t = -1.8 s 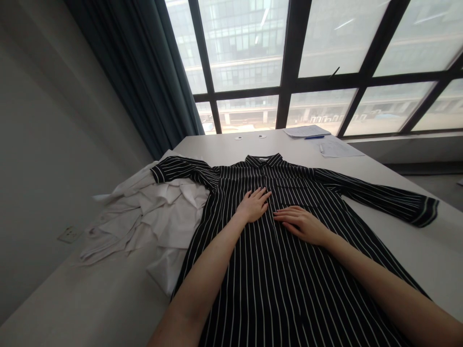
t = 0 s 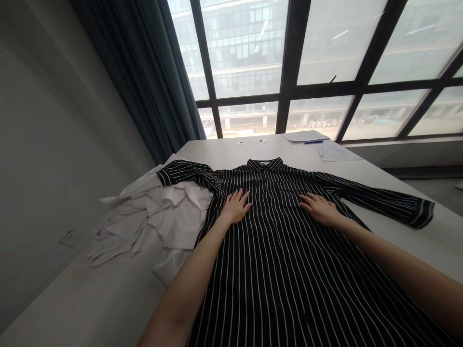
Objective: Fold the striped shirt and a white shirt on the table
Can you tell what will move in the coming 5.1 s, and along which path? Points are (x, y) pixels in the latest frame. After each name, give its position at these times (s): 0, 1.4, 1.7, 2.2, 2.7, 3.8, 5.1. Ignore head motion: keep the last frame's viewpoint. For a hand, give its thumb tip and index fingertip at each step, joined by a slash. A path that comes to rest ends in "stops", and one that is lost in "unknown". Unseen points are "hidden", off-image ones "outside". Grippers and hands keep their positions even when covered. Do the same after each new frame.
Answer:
black shirt with white stripes: (284, 242) (284, 244) (284, 246) (284, 245) (283, 246) (282, 238) (276, 232)
right hand: (300, 202)/(300, 195) (310, 214)/(305, 203) (322, 217)/(319, 205) (330, 261)/(321, 237) (369, 264)/(362, 240) (342, 252)/(331, 230) (308, 164)/(307, 167)

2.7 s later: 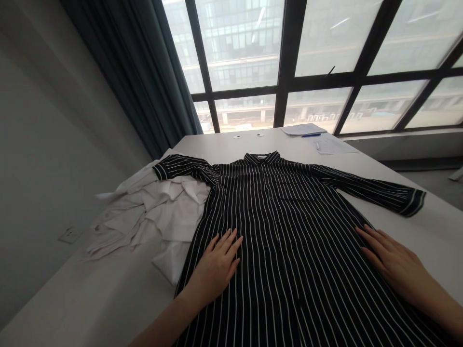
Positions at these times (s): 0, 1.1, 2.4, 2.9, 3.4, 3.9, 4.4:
black shirt with white stripes: (279, 236) (278, 228) (273, 224) stops
left hand: (237, 257)/(245, 238) (228, 241)/(235, 228) (249, 182)/(244, 174) unknown
right hand: (362, 251)/(356, 229) (336, 241)/(326, 220) (306, 157)/(305, 160) (303, 155)/(305, 157) (285, 163)/(285, 162) (275, 162)/(277, 159) (264, 172)/(264, 166)

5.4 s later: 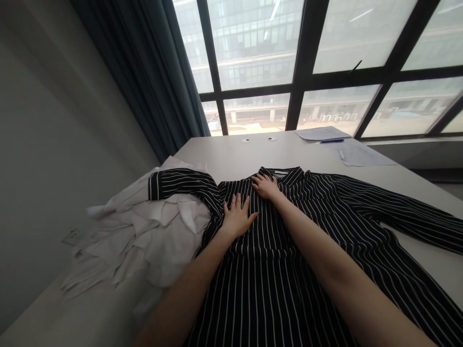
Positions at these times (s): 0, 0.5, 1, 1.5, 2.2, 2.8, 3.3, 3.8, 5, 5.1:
left hand: (257, 212)/(248, 197) (255, 196)/(249, 188) (256, 193)/(247, 182) (247, 193)/(249, 185) (261, 203)/(261, 199) (263, 205)/(262, 197) (260, 203)/(253, 190) (256, 198)/(247, 188) (257, 200)/(255, 190) (257, 200)/(255, 190)
right hand: (253, 184)/(251, 177) (308, 179)/(302, 178) (304, 187)/(307, 180) (303, 190)/(300, 182) (302, 194)/(300, 193) (300, 191)/(298, 187) (303, 191)/(302, 183) (323, 187)/(323, 181) (327, 187)/(325, 182) (328, 187)/(326, 183)

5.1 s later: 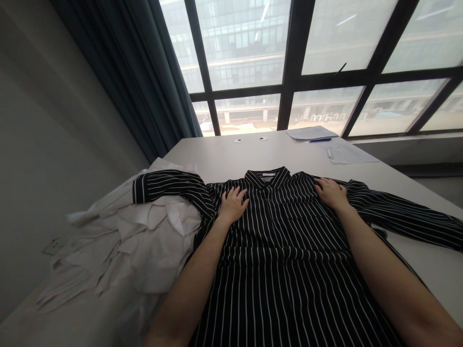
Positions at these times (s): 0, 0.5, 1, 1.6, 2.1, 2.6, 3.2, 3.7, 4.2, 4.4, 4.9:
left hand: (248, 200)/(246, 190) (247, 199)/(246, 190) (247, 199)/(246, 191) (247, 199)/(246, 191) (247, 199)/(246, 191) (246, 199)/(246, 192) (257, 205)/(257, 195) (255, 200)/(254, 202) (255, 203)/(257, 195) (256, 201)/(257, 194) (249, 182)/(247, 173)
right hand: (316, 184)/(314, 180) (317, 184)/(315, 180) (317, 184)/(315, 181) (317, 185)/(315, 181) (318, 185)/(316, 182) (320, 184)/(320, 184) (292, 189)/(293, 189) (291, 199)/(294, 202) (293, 187)/(295, 186) (291, 179)/(294, 169) (284, 175)/(283, 172)

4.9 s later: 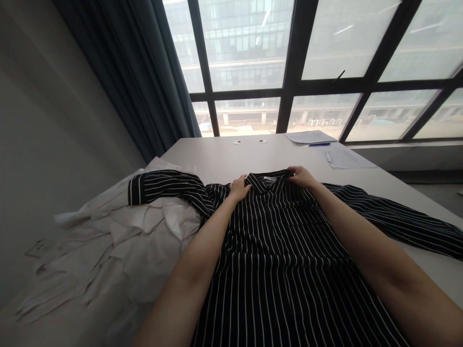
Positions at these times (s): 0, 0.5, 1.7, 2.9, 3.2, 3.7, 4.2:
left hand: (249, 185)/(247, 175) (242, 181)/(245, 177) (267, 203)/(265, 190) (246, 193)/(248, 187) (246, 193)/(246, 184) (244, 194)/(241, 186) (260, 202)/(260, 192)
right hand: (285, 178)/(284, 175) (291, 182)/(287, 179) (285, 192)/(277, 188) (293, 190)/(285, 187) (293, 190)/(284, 187) (293, 191)/(287, 187) (288, 192)/(286, 189)

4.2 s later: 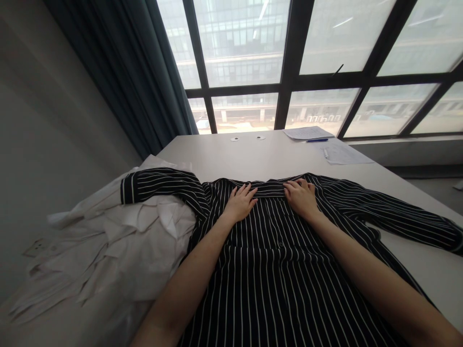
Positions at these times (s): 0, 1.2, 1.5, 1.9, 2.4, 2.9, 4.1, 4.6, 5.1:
left hand: (257, 199)/(257, 189) (249, 194)/(255, 188) (244, 192)/(249, 186) (243, 192)/(248, 187) (242, 194)/(253, 190) (246, 192)/(250, 192) (260, 202)/(265, 194) (263, 207)/(268, 197) (263, 207)/(264, 193)
right hand: (285, 189)/(283, 186) (278, 193)/(273, 187) (282, 190)/(278, 187) (283, 190)/(282, 190) (278, 193)/(278, 190) (277, 193)/(276, 190) (279, 195)/(271, 187) (283, 191)/(276, 181) (272, 206)/(264, 193)

